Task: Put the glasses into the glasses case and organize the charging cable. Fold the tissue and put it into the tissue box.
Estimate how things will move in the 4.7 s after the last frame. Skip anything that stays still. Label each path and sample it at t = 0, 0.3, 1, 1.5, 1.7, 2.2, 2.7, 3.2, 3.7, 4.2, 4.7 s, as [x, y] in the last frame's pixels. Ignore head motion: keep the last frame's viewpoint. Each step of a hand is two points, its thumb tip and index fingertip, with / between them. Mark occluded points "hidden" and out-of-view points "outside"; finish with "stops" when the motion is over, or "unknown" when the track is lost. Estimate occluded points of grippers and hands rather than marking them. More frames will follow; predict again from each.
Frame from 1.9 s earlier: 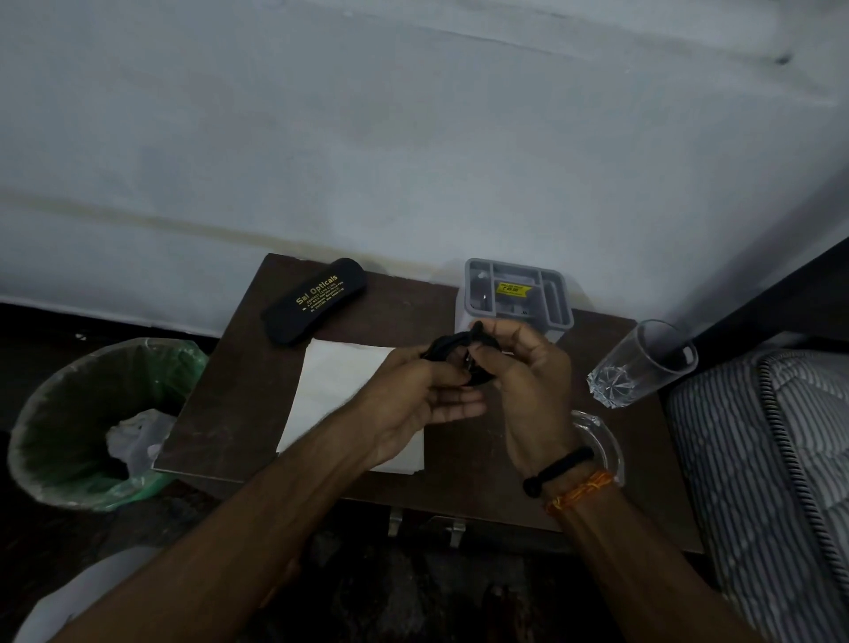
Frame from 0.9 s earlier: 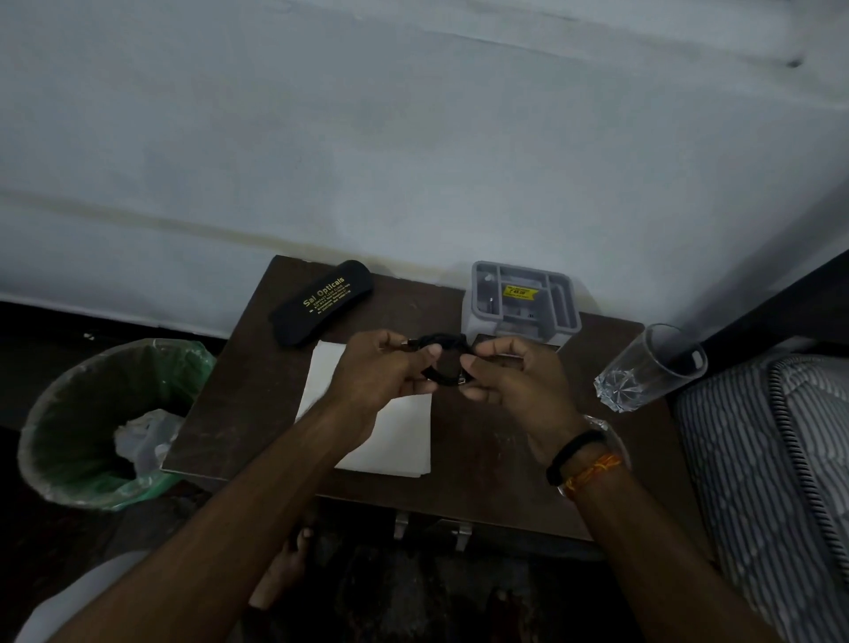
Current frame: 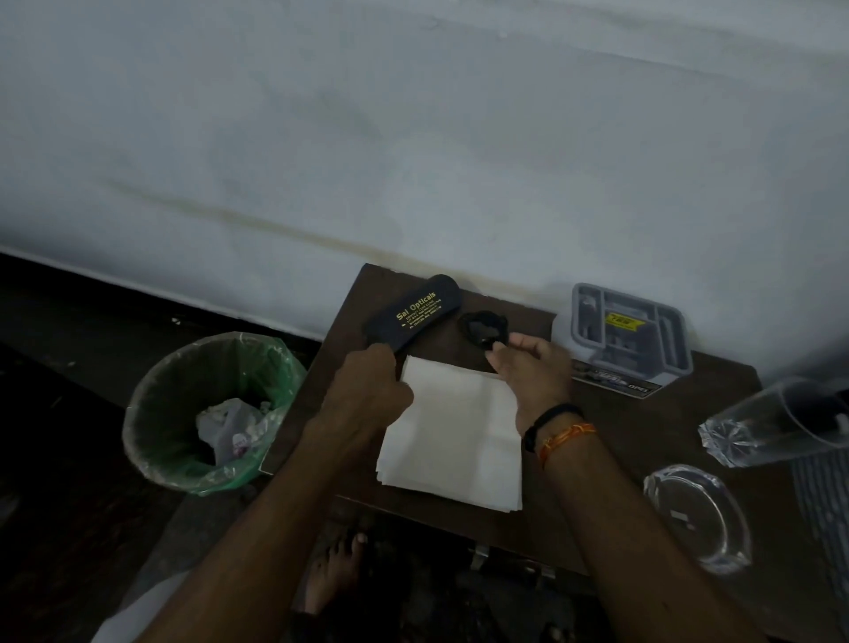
bunch of white tissues: [452, 432] [452, 432] [468, 429] [510, 400] [527, 384] [552, 402] [582, 395] [587, 408] [580, 403] [571, 416] [573, 401]
left hand: [403, 382]/[390, 374] [410, 388]/[398, 379] [436, 404]/[426, 351] [462, 355]/[454, 351] [499, 361]/[495, 346] [539, 389]/[540, 357] [588, 406]/[589, 357] [585, 415]/[584, 373] [578, 425]/[564, 372] [579, 416]/[585, 375] [582, 408]/[587, 365]
right hand: [491, 350]/[504, 340] [512, 375]/[513, 359] [502, 429]/[518, 407] [557, 388]/[552, 361] [579, 381]/[569, 359] [585, 418]/[577, 384] [607, 424]/[619, 377] [608, 437]/[622, 392] [607, 433]/[629, 392] [611, 426]/[615, 391] [607, 437]/[603, 387]

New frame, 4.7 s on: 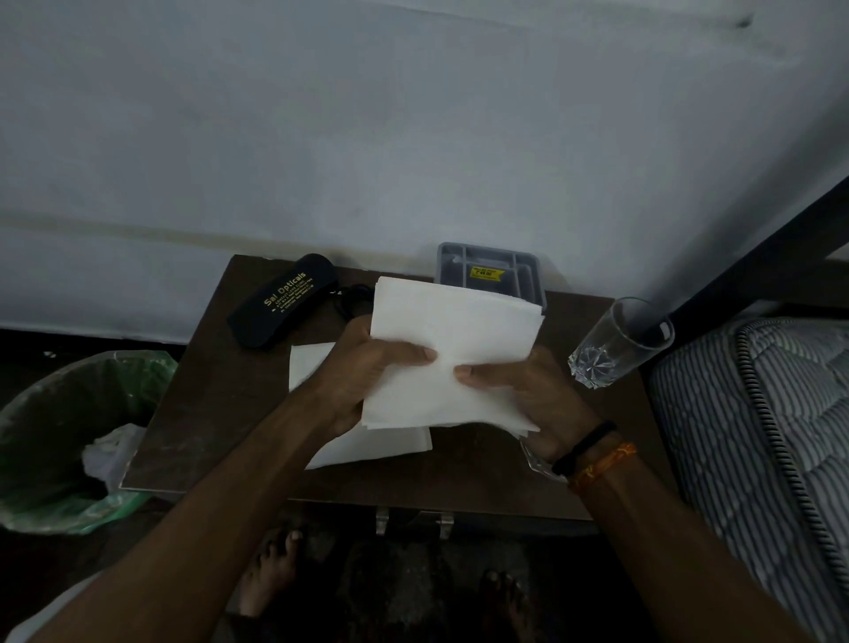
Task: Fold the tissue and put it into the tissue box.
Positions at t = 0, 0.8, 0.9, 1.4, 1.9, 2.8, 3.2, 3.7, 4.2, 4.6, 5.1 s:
bunch of white tissues: [450, 355] [454, 365] [454, 363] [456, 378] [480, 357] [452, 334] [470, 308] [569, 253] [553, 246] [545, 243] [522, 234]
grey plastic compartment box with yellow sticker: [490, 278] [490, 278] [490, 278] [490, 278] [490, 278] [490, 278] [490, 278] [490, 278] [484, 305] [479, 331] [473, 332]
left hand: [433, 357]/[435, 315] [422, 355]/[438, 357] [419, 358]/[429, 357] [403, 370]/[433, 375] [367, 315]/[388, 315] [454, 360]/[450, 319] [474, 375]/[459, 322] [470, 331]/[441, 270] [473, 327]/[461, 250] [466, 370]/[459, 294] [476, 272]/[468, 266]
right hand: [459, 379]/[456, 334] [489, 363]/[499, 364] [491, 360]/[495, 357] [517, 328]/[485, 347] [508, 351]/[506, 325] [455, 343]/[449, 342] [470, 331]/[473, 311] [556, 276]/[566, 261] [542, 279]/[546, 280] [534, 274]/[539, 285] [504, 282]/[517, 279]

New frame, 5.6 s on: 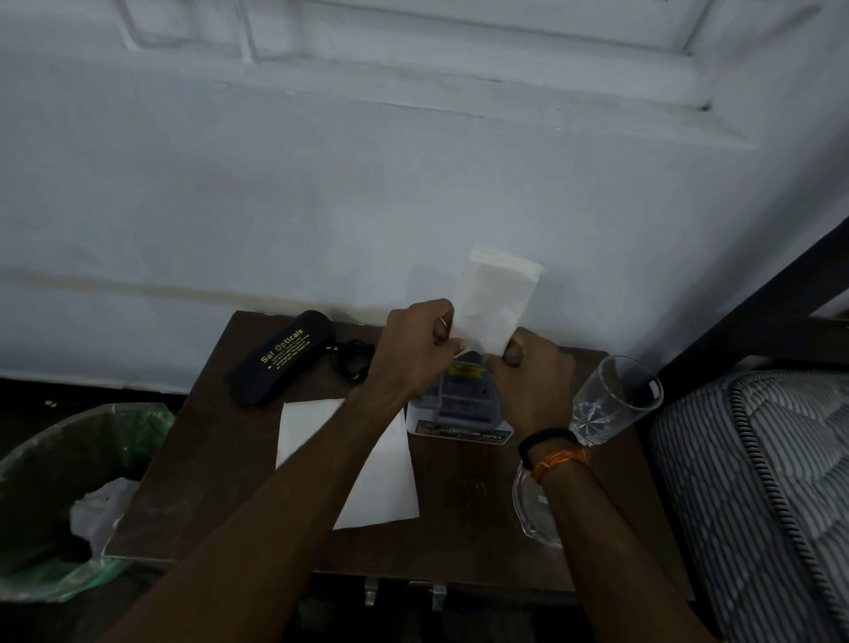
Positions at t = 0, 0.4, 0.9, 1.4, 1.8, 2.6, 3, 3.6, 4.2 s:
bunch of white tissues: [494, 302] [485, 309] [488, 304] [478, 316] [478, 328] stops
bunch of white tissues: [373, 469] [373, 469] [373, 469] [373, 469] [373, 469] [373, 469] [373, 469] [292, 484] [275, 482]
left hand: [463, 339]/[443, 342] [459, 347]/[449, 331] [471, 342]/[459, 315] [467, 355]/[452, 320] [460, 350]/[450, 329] [414, 349]/[399, 327] [319, 447]/[297, 416] [311, 456]/[297, 415] [309, 456]/[298, 415]
right hand: [489, 353]/[494, 350] [493, 355]/[498, 362] [486, 345]/[493, 347] [488, 335]/[490, 332] [487, 343]/[493, 350] [508, 347]/[508, 324] [380, 479]/[395, 446] [366, 465]/[377, 466] [351, 480]/[356, 454]

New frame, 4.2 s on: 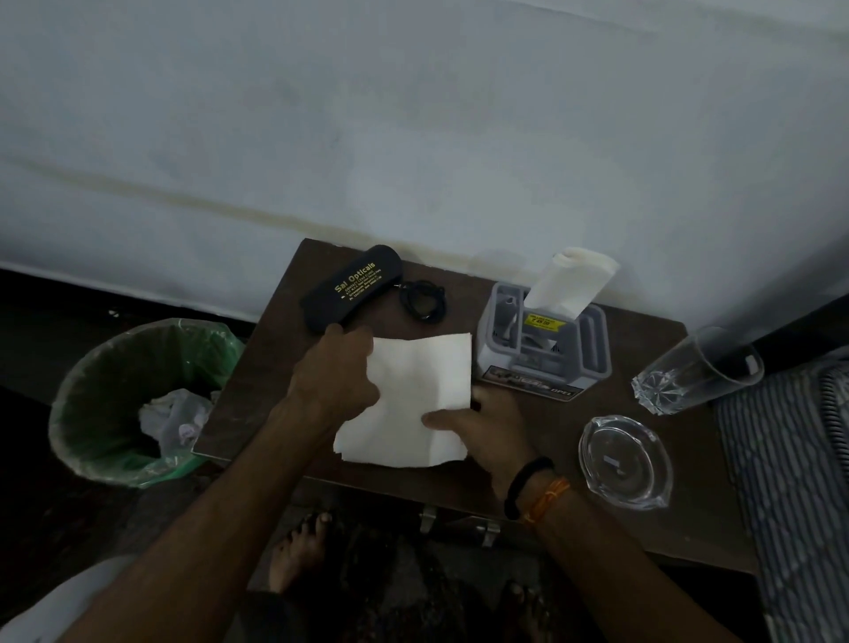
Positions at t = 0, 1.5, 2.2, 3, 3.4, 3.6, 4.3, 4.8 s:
bunch of white tissues: [407, 400] [522, 410] [557, 404] [558, 402] [548, 392] [549, 391] [559, 399] [583, 422]
left hand: [380, 389]/[370, 348] [498, 405]/[476, 354] [500, 393]/[498, 367] [498, 411]/[469, 355] [478, 411]/[486, 363] [479, 404]/[481, 353] [483, 381]/[490, 352] [485, 372]/[501, 379]
right hand: [423, 416]/[427, 392] [517, 395]/[523, 368] [525, 398]/[530, 373] [517, 405]/[531, 366] [519, 403]/[531, 369] [527, 401]/[529, 368] [537, 401]/[534, 367] [551, 405]/[547, 409]

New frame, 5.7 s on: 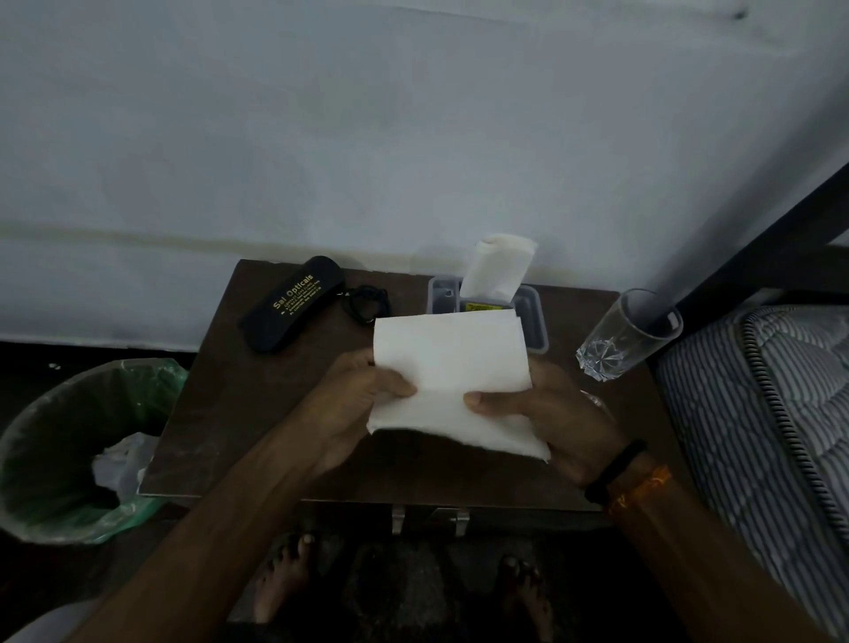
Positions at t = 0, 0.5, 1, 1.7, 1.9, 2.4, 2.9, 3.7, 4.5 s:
bunch of white tissues: [454, 382] [443, 431] [444, 376] [444, 386] [443, 383] [450, 381] [454, 387] [477, 399] [461, 341]
left hand: [413, 395]/[423, 367] [423, 409]/[431, 395] [420, 382]/[416, 333] [432, 389]/[426, 341] [436, 391]/[432, 353] [425, 390]/[437, 350] [419, 392]/[433, 372] [373, 334]/[393, 360] [458, 361]/[459, 331]
right hand: [471, 401]/[466, 359] [472, 420]/[465, 375] [460, 392]/[463, 347] [457, 389]/[457, 354] [443, 405]/[443, 360] [460, 391]/[447, 351] [494, 388]/[470, 369] [524, 359]/[546, 382] [471, 368]/[473, 356]

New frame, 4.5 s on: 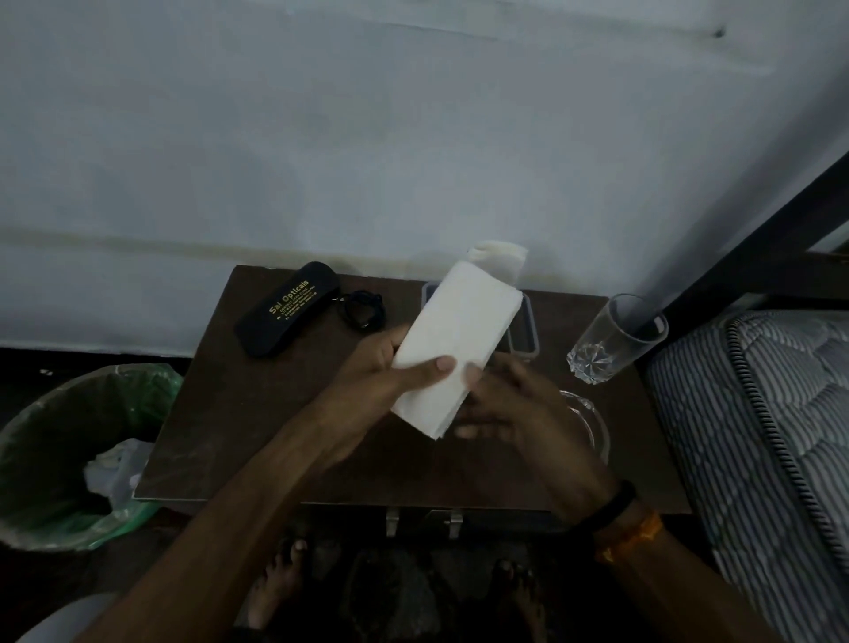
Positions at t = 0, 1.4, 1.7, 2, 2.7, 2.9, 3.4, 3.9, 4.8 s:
bunch of white tissues: [454, 345] [493, 277] [489, 279] [495, 284] [484, 290] [489, 290] [485, 291] [489, 289] [488, 303]
left hand: [451, 364]/[452, 334] [457, 315]/[472, 296] [450, 319]/[468, 301] [452, 318]/[470, 306] [450, 322]/[467, 313] [452, 321]/[467, 313] [449, 329]/[462, 322] [449, 331]/[467, 326] [455, 323]/[463, 312]
right hand: [463, 370]/[465, 359] [506, 321]/[507, 300] [495, 320]/[523, 285] [495, 327]/[510, 303] [499, 314]/[502, 304] [498, 313]/[500, 301] [498, 334]/[503, 302] [503, 294]/[511, 298] [499, 307]/[502, 300]

